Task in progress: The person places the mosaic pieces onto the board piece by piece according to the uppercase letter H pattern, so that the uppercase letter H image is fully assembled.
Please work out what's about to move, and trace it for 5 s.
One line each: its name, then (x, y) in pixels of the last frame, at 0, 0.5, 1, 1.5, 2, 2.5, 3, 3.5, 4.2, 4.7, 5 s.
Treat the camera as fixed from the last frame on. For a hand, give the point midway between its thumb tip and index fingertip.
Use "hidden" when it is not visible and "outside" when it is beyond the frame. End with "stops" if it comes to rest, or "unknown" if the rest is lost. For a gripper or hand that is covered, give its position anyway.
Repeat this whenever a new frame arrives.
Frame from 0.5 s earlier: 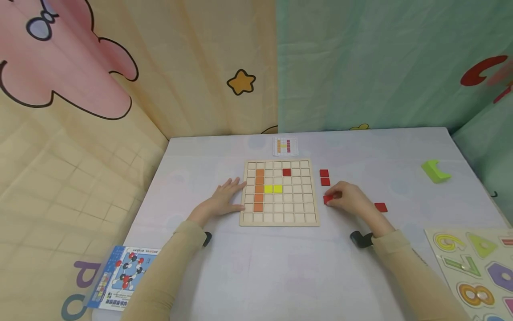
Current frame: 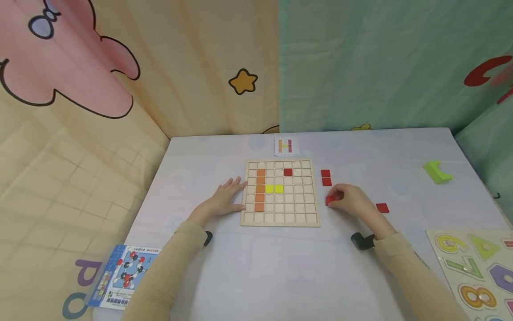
red square mosaic tile: (329, 200) (322, 192) (299, 177) (289, 179) stops
red square mosaic tile: (382, 208) (382, 208) (382, 208) (382, 208) (382, 208) (382, 208) (382, 208) (382, 208) (382, 208) (382, 207) (370, 201)
right hand: (328, 202) (323, 192) (297, 175) (286, 176) (286, 179) (295, 176) (347, 193) (382, 202) (380, 210) (381, 211) (366, 203)

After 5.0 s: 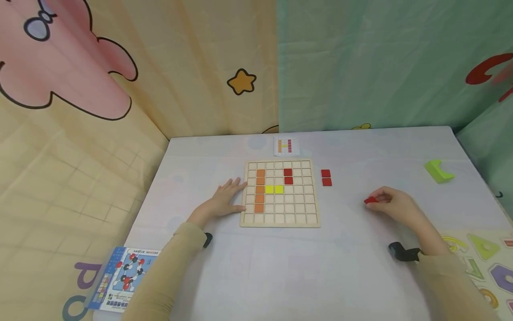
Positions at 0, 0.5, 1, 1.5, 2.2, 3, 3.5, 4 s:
red square mosaic tile: (371, 201) (315, 181) (291, 186) stops
right hand: (367, 203) (314, 182) (289, 185) (287, 188) (287, 187) (327, 179) (327, 182) (328, 187)

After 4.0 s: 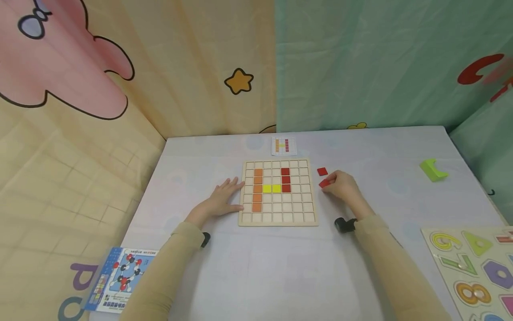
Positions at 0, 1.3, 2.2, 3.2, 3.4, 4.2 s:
red square mosaic tile: (325, 184) (300, 186) (287, 197) stops
right hand: (325, 186) (301, 185) (286, 196) (305, 180) (318, 171) (320, 172)

